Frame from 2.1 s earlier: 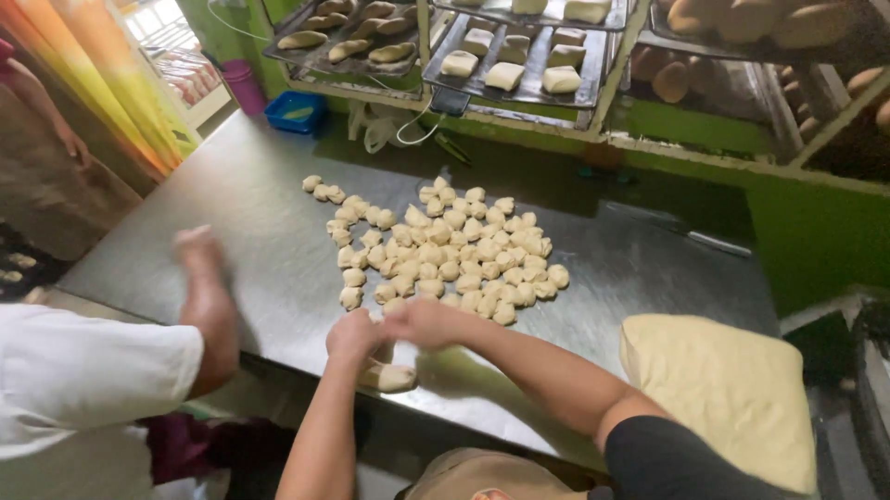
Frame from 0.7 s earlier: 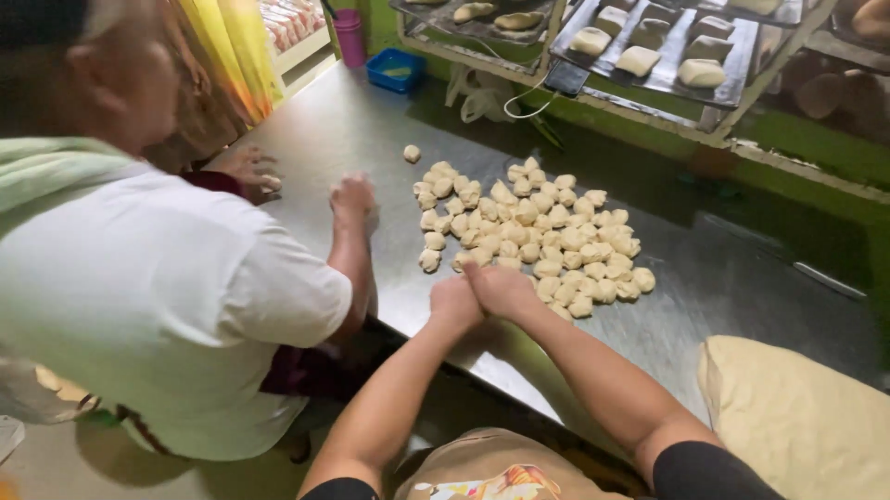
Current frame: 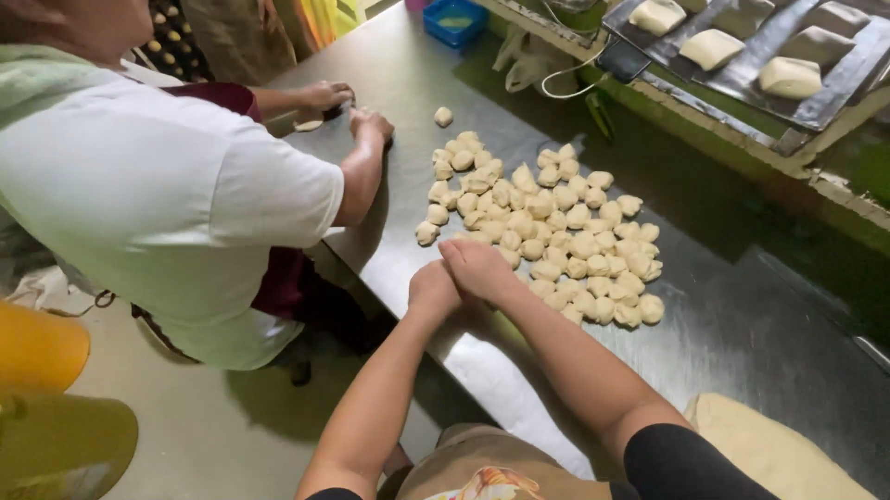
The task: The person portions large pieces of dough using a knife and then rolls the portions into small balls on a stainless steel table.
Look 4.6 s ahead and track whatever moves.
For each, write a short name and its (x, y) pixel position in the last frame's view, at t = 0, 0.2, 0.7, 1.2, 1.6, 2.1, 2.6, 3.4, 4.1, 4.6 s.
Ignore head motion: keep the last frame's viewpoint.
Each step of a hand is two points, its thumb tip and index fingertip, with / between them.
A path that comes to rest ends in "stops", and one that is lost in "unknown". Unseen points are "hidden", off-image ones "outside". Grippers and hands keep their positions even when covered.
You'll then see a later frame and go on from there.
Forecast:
steel kitchen knife: (865, 349) (865, 349) (865, 349) (865, 349) (865, 349) (865, 349) (865, 349) (865, 349) (797, 425) (701, 391)
rolled dough log: hidden (402, 293) (445, 282) (440, 294) (436, 304) (430, 316) (425, 296) (418, 264) stops
left hand: (470, 280)/(462, 272) (457, 282)/(450, 277) (442, 301)/(444, 292) (431, 310)/(404, 274) (429, 314)/(422, 309) (416, 340)/(406, 293) (397, 344)/(393, 349) (414, 469)/(373, 472) (696, 415)/(694, 366) (673, 429)/(679, 410)
right hand: (444, 248)/(444, 255) (445, 277)/(464, 298) (443, 275)/(435, 270) (437, 291)/(431, 269) (407, 279)/(415, 298) (410, 296)/(410, 293) (383, 368)/(400, 378) (857, 348)/(884, 333) (782, 485)/(778, 490) (712, 444)/(711, 460)

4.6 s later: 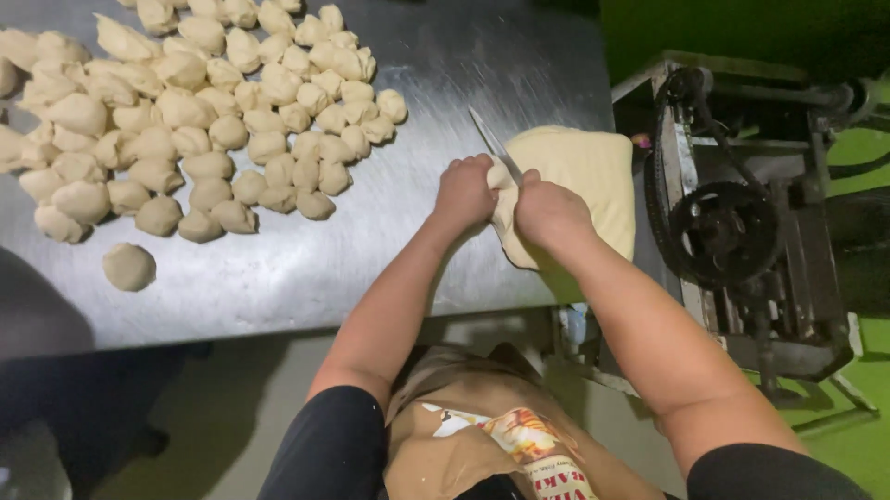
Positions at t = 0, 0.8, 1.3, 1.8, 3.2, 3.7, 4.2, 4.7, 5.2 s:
steel kitchen knife: (498, 150) (585, 350) (597, 246) (549, 197) (557, 161) (619, 299) (645, 281) (655, 288) (661, 304)
large dough slab: (577, 187) (577, 187) (577, 187) (577, 187) (577, 187) (577, 187) (577, 187) (582, 206) (528, 236)
thick dough strip: hidden (503, 281) (495, 47) stops
long wide dough strip: hidden hidden hidden hidden hidden (523, 261) (589, 50) (553, 72) (553, 72)
left hand: (494, 192)/(488, 174) (512, 289)/(501, 255) (525, 139)/(484, 80) (513, 221)/(508, 200) (534, 207)/(524, 187) (523, 270)/(520, 254) outside (625, 177)/(604, 115) (505, 205)/(479, 199)
right hand: (529, 186)/(532, 195) (591, 382)/(592, 381) (592, 287)/(599, 274) (571, 233)/(565, 236) (579, 195)/(576, 208) (638, 343)/(634, 338) (636, 325)/(641, 334) (639, 323)/(632, 333) (645, 327)/(640, 337)

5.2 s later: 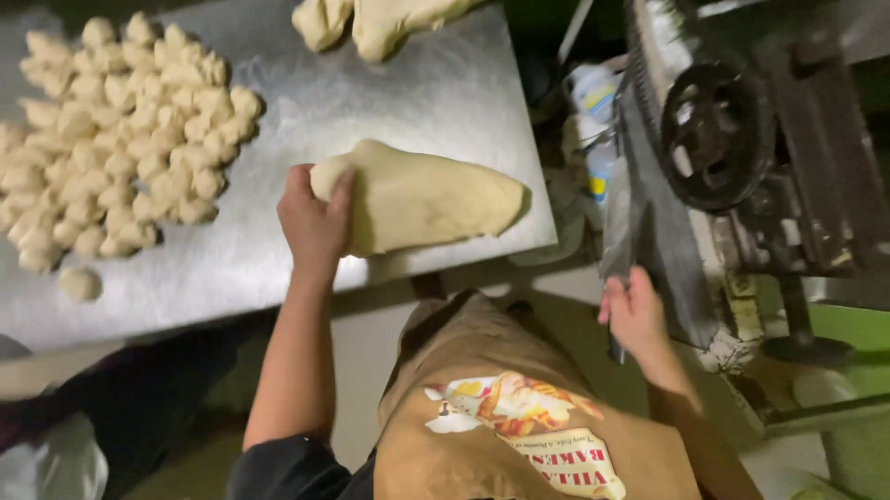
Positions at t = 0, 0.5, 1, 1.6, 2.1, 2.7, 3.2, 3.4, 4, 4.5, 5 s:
steel kitchen knife: (616, 250) (598, 245) (627, 252) (627, 269) (453, 136) (385, 114) (305, 123) (372, 113) (448, 111) (538, 100) (572, 102)
large dough slab: (417, 199) (414, 192) (398, 175) (400, 179) (398, 189) (400, 193) (380, 197) (380, 197) (391, 184) stops
left hand: (350, 174)/(324, 174) (453, 197)/(401, 134) (498, 165)/(451, 113) (538, 214)/(502, 155) (473, 252)/(441, 205) (457, 260)/(446, 229) (374, 233)/(372, 207) (358, 205)/(347, 166) (381, 155)/(353, 125) (462, 96)/(399, 80) (521, 106)/(469, 85)
right hand: (612, 280)/(608, 291) (599, 281)/(596, 298) (621, 288)/(615, 306) (625, 305)/(619, 314) (453, 143)/(456, 130) (391, 126)/(404, 138) (306, 130)/(320, 132) (374, 122)/(384, 126) (454, 127)/(452, 128) (544, 116)/(540, 120) (586, 136)/(584, 145)

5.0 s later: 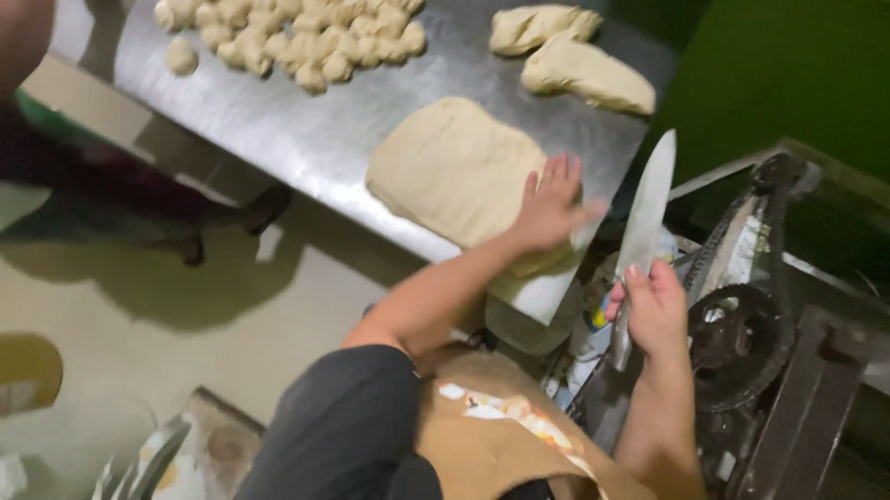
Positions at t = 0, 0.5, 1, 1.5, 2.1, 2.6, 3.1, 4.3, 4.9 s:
steel kitchen knife: (642, 236) (554, 254) (440, 112) (381, 295) (457, 112) (414, 286) (470, 284) (440, 295) (516, 243)
large dough slab: (462, 178) (478, 188) (527, 220) stops
tapered dough strip: hidden hidden hidden (410, 131) (462, 61) stops
straight dough strip: hidden hidden hidden hidden hidden (376, 196) (588, 66) (583, 131) (583, 131)
bent dough strip: hidden hidden hidden hidden hidden hidden hidden (409, 203) (507, 66)
left hand: (605, 207)/(579, 160) (458, 174)/(445, 180) (428, 148)/(432, 143) (390, 77)/(399, 72) (462, 143)/(467, 136) (361, 169)/(362, 153) (551, 21)/outside (397, 190)/(389, 166) (505, 122)/(501, 121)
right hand: (632, 268)/(625, 274) (548, 273)/(538, 290) (424, 138)/(436, 155) (346, 332)/(360, 340) (448, 151)/(466, 158) (410, 339)/(421, 336) (449, 322)/(445, 335) (431, 344)/(439, 344) (492, 282)/(509, 281)

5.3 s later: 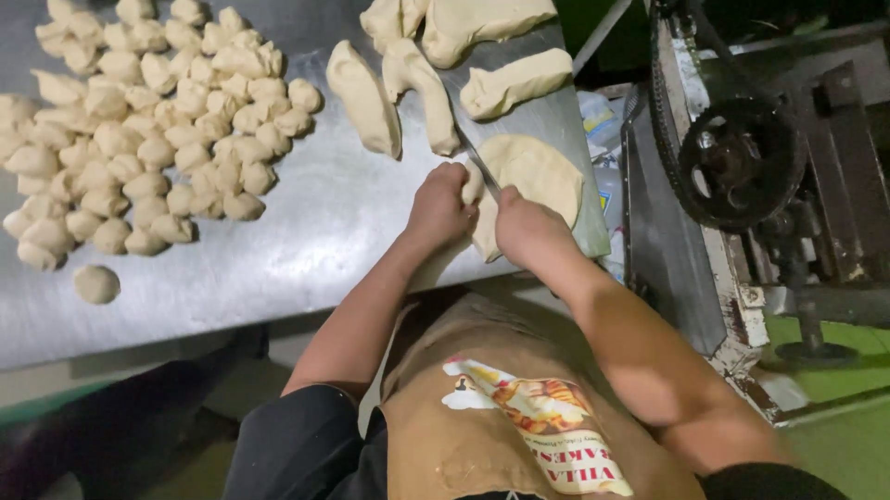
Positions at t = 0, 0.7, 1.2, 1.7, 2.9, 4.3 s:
steel kitchen knife: (480, 167) (598, 245) (513, 160) (643, 247) (595, 180) outside
short dough strip: hidden hidden hidden (448, 185) (428, 172) (428, 172)
slim dough strip: hidden hidden hidden hidden (328, 250) (299, 260)
left hand: (474, 207)/(464, 186) (418, 162)/(317, 108) (502, 199)/(484, 181) (441, 194)/(392, 159) (305, 265)/(268, 255) (315, 259)/(260, 211)
right hand: (507, 211)/(509, 208) (610, 282)/(613, 267) (532, 191)/(531, 191) (647, 285)/(647, 277) (614, 201)/(618, 182) (278, 240)/(272, 194)

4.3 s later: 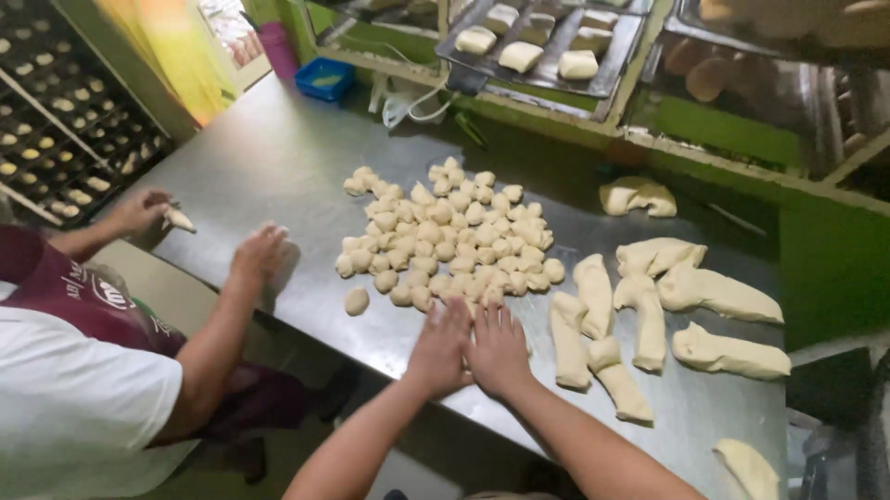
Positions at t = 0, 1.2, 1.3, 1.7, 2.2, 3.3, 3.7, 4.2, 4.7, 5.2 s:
slim dough strip: (467, 364) (444, 365) (482, 339) (427, 321) (370, 295) (381, 310) (368, 308) (352, 306) (317, 309) (331, 299)
left hand: (481, 370)/(471, 314) (487, 362)/(491, 357) (485, 355)/(483, 351) (451, 321)/(447, 317) (405, 285)/(398, 294) (387, 301)/(390, 295) (369, 294)/(371, 299) (373, 306)/(369, 288) (337, 296)/(334, 299) (356, 301)/(359, 296)
right hand: (461, 340)/(480, 308) (482, 352)/(478, 343) (473, 338)/(474, 332) (409, 305)/(410, 285) (364, 267)/(398, 293) (365, 282)/(365, 279) (328, 289)/(369, 316) (349, 288)/(342, 284) (357, 343)/(381, 350) (346, 270)/(340, 278)

